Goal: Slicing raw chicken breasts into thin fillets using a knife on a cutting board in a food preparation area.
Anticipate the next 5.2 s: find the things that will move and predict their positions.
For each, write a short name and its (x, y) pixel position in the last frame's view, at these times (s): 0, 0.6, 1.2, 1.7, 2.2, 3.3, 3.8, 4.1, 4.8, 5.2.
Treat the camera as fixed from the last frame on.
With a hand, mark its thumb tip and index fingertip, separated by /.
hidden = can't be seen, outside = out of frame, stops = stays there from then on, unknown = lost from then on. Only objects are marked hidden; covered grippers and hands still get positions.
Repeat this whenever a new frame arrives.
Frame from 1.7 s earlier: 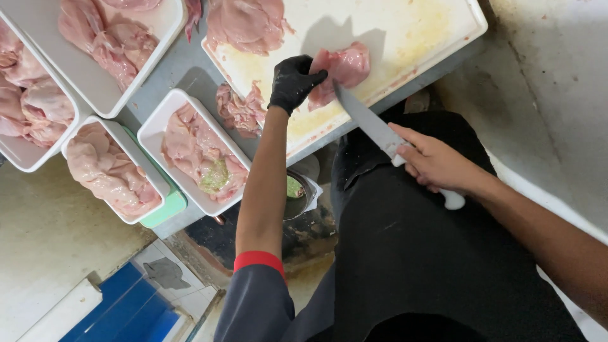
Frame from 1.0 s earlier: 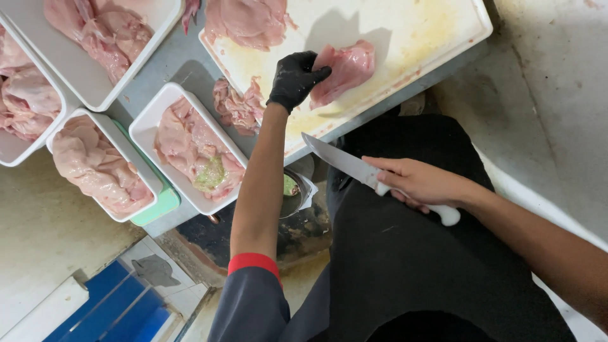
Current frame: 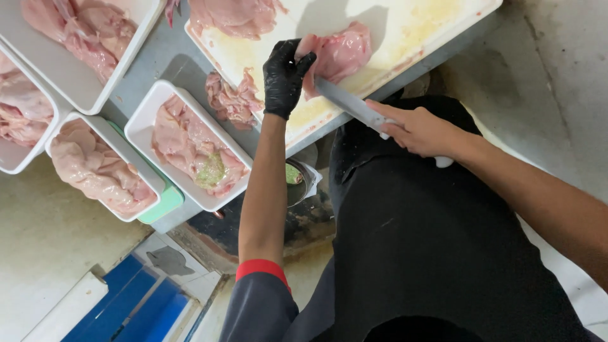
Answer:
white-handled knife: (374, 118) (408, 132) (391, 99) (376, 99) (364, 94) (377, 107) (389, 135) (377, 111) (405, 125) (424, 119)
pink chicken breast: (342, 55) (292, 21) stops
small chicken strip: (307, 63) (243, 84) (316, 75) (318, 67) (318, 67) (317, 81) (320, 77) (317, 78) (317, 76) (319, 82)
left hand: (312, 56)/(305, 44) (231, 71)/(228, 60) (330, 90)/(296, 69) (328, 75)/(306, 57) (332, 71)/(302, 59) (316, 82)/(313, 77) (314, 84)/(301, 64) (313, 87)/(308, 73) (317, 73)/(296, 64) (307, 83)/(308, 63)
right hand: (384, 125)/(370, 99) (423, 141)/(403, 117) (412, 115)/(401, 88) (392, 116)/(384, 87) (379, 110)/(371, 84) (403, 122)/(383, 102) (421, 164)/(396, 129) (402, 130)/(381, 103) (414, 135)/(399, 103) (437, 137)/(423, 96)

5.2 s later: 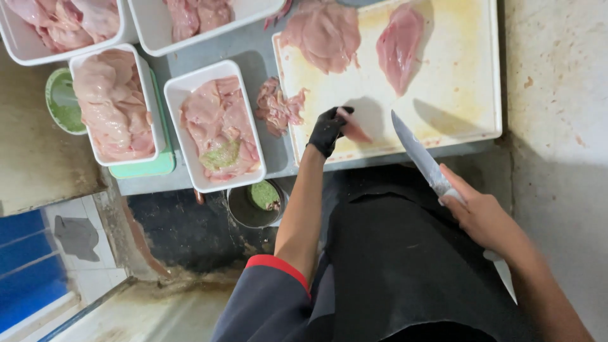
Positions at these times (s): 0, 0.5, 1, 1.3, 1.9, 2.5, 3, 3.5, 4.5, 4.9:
white-handled knife: (439, 182) (429, 186) (464, 174) (493, 161) (472, 169) (461, 179) (434, 136) (418, 172) (410, 152) (400, 167)
pink chicken breast: (400, 46) (400, 46) (429, 14) (408, 68) (445, 72) (477, 96) (482, 120) stops
small chicken strip: (352, 127) (341, 105) hidden hidden hidden hidden hidden hidden hidden hidden
left hand: (344, 124)/(352, 109) (315, 69)/(328, 89) (429, 21)/outside (444, 87)/(446, 74) (379, 120)/(378, 92) (423, 137)/(445, 118) (418, 134)/(444, 116) (414, 135)/(441, 120) (416, 134)/(440, 115) (417, 136)/(442, 108)
right hand: (446, 199)/(442, 167) (434, 202)/(433, 171) (459, 191)/(465, 186) (485, 179)/(492, 173) (480, 181)/(471, 189) (468, 188)/(462, 206) (435, 151)/(432, 153) (422, 183)/(414, 202) (413, 161)/(406, 180) (405, 174)/(398, 194)

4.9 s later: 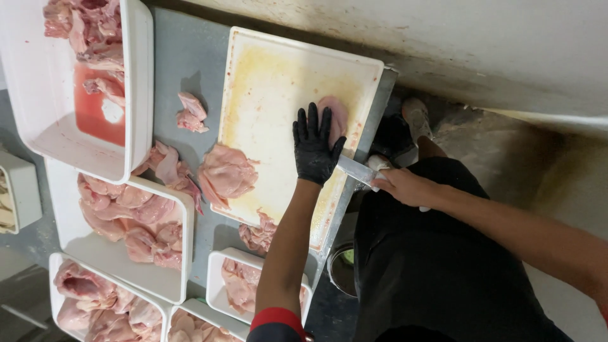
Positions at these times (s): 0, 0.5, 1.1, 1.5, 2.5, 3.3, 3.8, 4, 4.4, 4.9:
white-handled knife: (363, 174) (382, 216) (351, 167) (343, 156) (410, 139) (375, 142) (393, 162) (399, 163) (385, 153) (358, 154)
thin chicken fillet: hidden (288, 129) (280, 136) (275, 135) (237, 168) stops
left hand: (345, 139)/(328, 109) (290, 137)/(280, 128) (274, 137)/(266, 133) (268, 140)/(261, 135) (352, 133)/(345, 107) (357, 143)/(351, 115) (357, 146)/(353, 119) (356, 147)/(352, 119) (354, 144)/(344, 116) (352, 146)/(341, 115)
right hand: (371, 174)/(390, 189) (394, 214)/(411, 223) (362, 173)/(385, 185) (354, 161)/(376, 174) (424, 147)/(437, 164) (388, 151)/(397, 161) (407, 169)/(418, 182) (411, 169)/(419, 181) (398, 154)/(417, 167) (365, 155)/(386, 166)

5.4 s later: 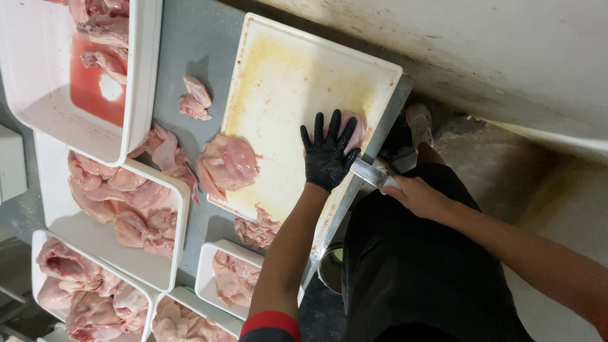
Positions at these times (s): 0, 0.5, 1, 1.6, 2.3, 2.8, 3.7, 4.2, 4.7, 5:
white-handled knife: (372, 175) (381, 206) (392, 226) (348, 163) (357, 189) (371, 209) (413, 143) (396, 160) (368, 149) (372, 157)
pink chicken breast: (348, 132) (348, 132) (348, 132) (348, 132) (348, 132) (348, 132) (334, 133) (361, 132) (349, 133) (349, 133)
thin chicken fillet: hidden hidden (318, 126) (293, 131) (280, 169) (221, 164) (231, 166) stops
left hand: (359, 150)/(355, 121) (365, 154)/(350, 119) (319, 137)/(312, 129) (293, 140)/(293, 138) (265, 175)/(258, 171) (233, 178)/(204, 179) (332, 129)/(318, 120) (341, 141)/(321, 123) (341, 144)/(321, 119) (340, 147)/(323, 121)
right hand: (381, 181)/(398, 196) (394, 213)/(402, 227) (405, 228)/(417, 238) (353, 171)/(362, 165) (368, 198)/(390, 209) (387, 222)/(403, 228) (427, 165)/(428, 169) (414, 173)/(423, 183) (380, 160)/(392, 172) (384, 165)/(402, 180)

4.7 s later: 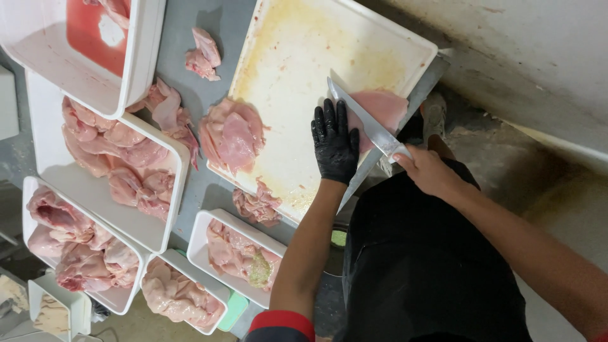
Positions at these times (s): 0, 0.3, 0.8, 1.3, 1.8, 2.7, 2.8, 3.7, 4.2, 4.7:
white-handled knife: (385, 141) (389, 149) (382, 149) (379, 155) (372, 156) (392, 180) (402, 192) (377, 183) (449, 99) (450, 84)
pink chicken breast: (374, 116) (374, 116) (374, 116) (374, 116) (374, 116) (374, 116) (374, 116) (374, 116) (366, 115) (313, 122)
thin chicken fillet: hidden hidden hidden hidden hidden (333, 117) (325, 121) (298, 153) (235, 137) (235, 137)
left hand: (357, 131)/(340, 102) (356, 134)/(342, 104) (352, 133)/(339, 105) (352, 134)/(340, 105) (358, 135)/(341, 106) (356, 137)/(321, 119) (330, 132)/(315, 123) (287, 151)/(282, 144) (351, 99)/(356, 88) (311, 139)/(305, 125)
right hand: (397, 153)/(407, 168) (400, 159)/(415, 178) (392, 156)/(412, 174) (389, 164)/(408, 178) (381, 163)/(396, 178) (404, 195)/(414, 203) (411, 204)/(423, 211) (383, 188)/(406, 201) (462, 119)/(470, 137) (472, 96)/(472, 107)

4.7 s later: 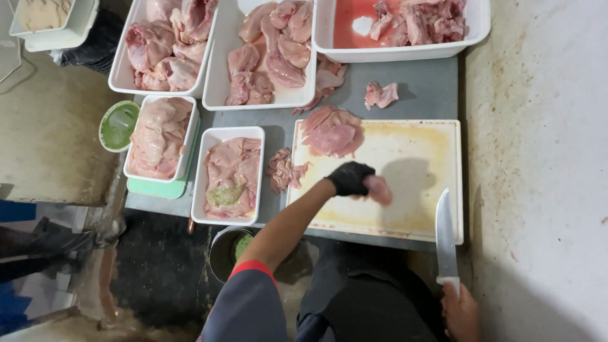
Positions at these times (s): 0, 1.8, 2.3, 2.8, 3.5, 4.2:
white-handled knife: (447, 264) hidden (402, 280) (413, 275) (398, 263) (366, 220)
pink chicken breast: (374, 188) (337, 137) stops
plump chicken breast: (285, 69) hidden (297, 87) (361, 196) stops
left hand: (366, 192)/(372, 184) (276, 55)/(276, 53) (280, 94)/(296, 78) (344, 210)/(357, 204) (345, 209)/(343, 209) (346, 217)/(342, 212)

